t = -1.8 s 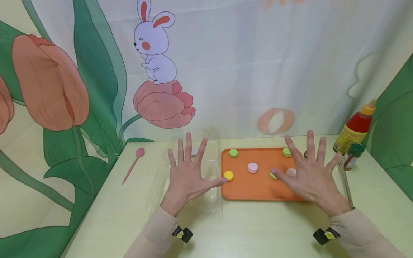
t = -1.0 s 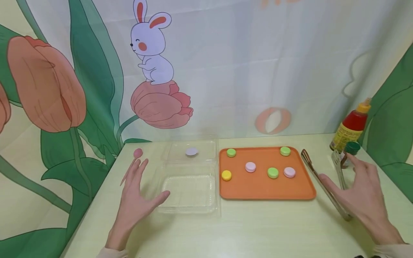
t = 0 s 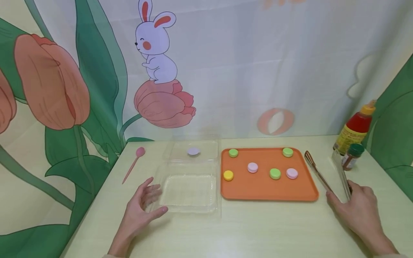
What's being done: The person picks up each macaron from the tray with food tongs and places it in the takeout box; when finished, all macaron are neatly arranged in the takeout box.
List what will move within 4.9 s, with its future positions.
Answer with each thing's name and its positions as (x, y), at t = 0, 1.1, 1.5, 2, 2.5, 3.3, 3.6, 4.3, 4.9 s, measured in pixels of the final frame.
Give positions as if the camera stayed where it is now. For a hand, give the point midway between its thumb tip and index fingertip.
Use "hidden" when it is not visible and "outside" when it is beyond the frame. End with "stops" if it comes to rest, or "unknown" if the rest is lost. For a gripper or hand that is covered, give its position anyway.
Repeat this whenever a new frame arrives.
metal food tongs: (332, 183) (324, 188) (322, 189) (321, 190) (322, 182) (269, 155) (246, 154) (205, 162) (192, 174)
pink macaron: (292, 173) (292, 173) (292, 173) (293, 172) (295, 161) (241, 139) (218, 139) (181, 152) (169, 169)
right hand: (329, 182) (320, 189) (316, 191) (316, 192) (317, 184) (271, 162) (251, 161) (215, 166) (203, 175)

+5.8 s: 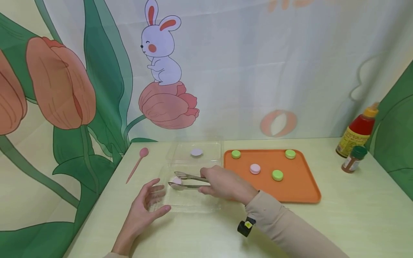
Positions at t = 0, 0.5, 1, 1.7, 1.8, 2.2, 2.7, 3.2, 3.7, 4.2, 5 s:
metal food tongs: (196, 182) (196, 181) (198, 164) (237, 137) (245, 134) (274, 135) (295, 157) (304, 180) (304, 186) (304, 186) (297, 173)
green macaron: (277, 175) (277, 175) (277, 175) (277, 175) (277, 175) (277, 175) (277, 175) (277, 175) (277, 175) (279, 174) (273, 158)
right hand: (202, 183) (203, 181) (207, 167) (242, 145) (250, 143) (276, 144) (296, 162) (302, 184) (302, 191) (303, 192) (298, 181)

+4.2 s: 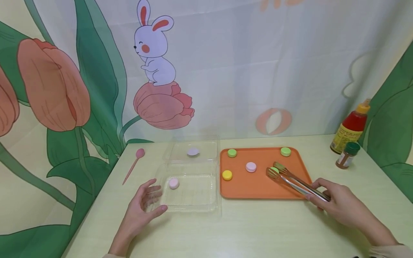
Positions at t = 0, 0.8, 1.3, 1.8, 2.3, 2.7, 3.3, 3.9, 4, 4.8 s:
metal food tongs: (299, 183) (292, 171) (267, 156) (233, 153) (208, 162) (204, 173) (206, 180) (207, 182) (207, 181) (224, 150)
green macaron: (274, 171) (268, 156) (241, 143) (208, 143) (184, 155) (184, 169) (187, 178) (190, 183) stops
right hand: (298, 189) (293, 178) (271, 164) (241, 162) (218, 169) (215, 177) (213, 181) (214, 182) (214, 181) (229, 158)

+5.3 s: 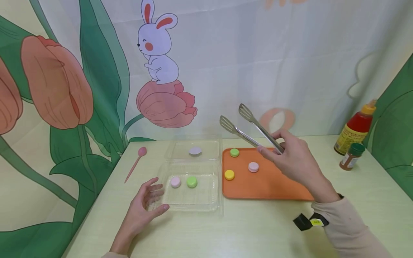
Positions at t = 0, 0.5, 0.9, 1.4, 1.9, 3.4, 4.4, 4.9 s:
metal food tongs: (254, 133) (271, 149) (276, 158) (276, 172) (275, 176) (251, 161) (225, 176) (224, 181)
pink macaron: (254, 167) (254, 167) (254, 167) (254, 167) (254, 167) (229, 147) (204, 168) (205, 175)
right hand: (259, 145) (275, 157) (278, 165) (278, 178) (276, 183) (256, 169) (231, 181) (229, 184)

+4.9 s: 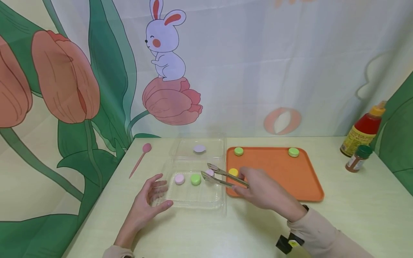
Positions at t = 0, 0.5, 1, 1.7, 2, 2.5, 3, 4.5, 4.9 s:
metal food tongs: (228, 179) (227, 179) (227, 180) (236, 168) (251, 151) (284, 142) (310, 153) (309, 166) (307, 162)
right hand: (234, 182) (233, 181) (233, 182) (241, 175) (255, 158) (286, 150) (308, 158) (306, 170) (304, 168)

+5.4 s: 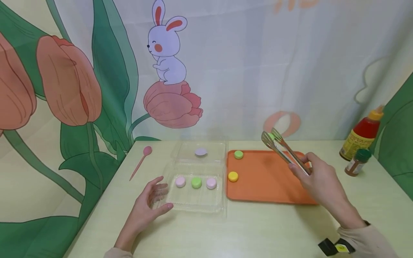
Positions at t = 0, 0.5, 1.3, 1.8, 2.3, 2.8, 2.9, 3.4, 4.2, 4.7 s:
metal food tongs: (287, 153) (250, 154) (203, 177) (196, 191) (196, 197) (197, 196) (197, 196) (198, 188) (226, 149) (258, 143)
green macaron: (272, 136) (229, 137) (178, 168) (174, 186) (178, 193) (180, 195) stops
right hand: (287, 161) (255, 166) (214, 185) (207, 193) (206, 197) (206, 197) (206, 196) (208, 190) (235, 161) (263, 154)

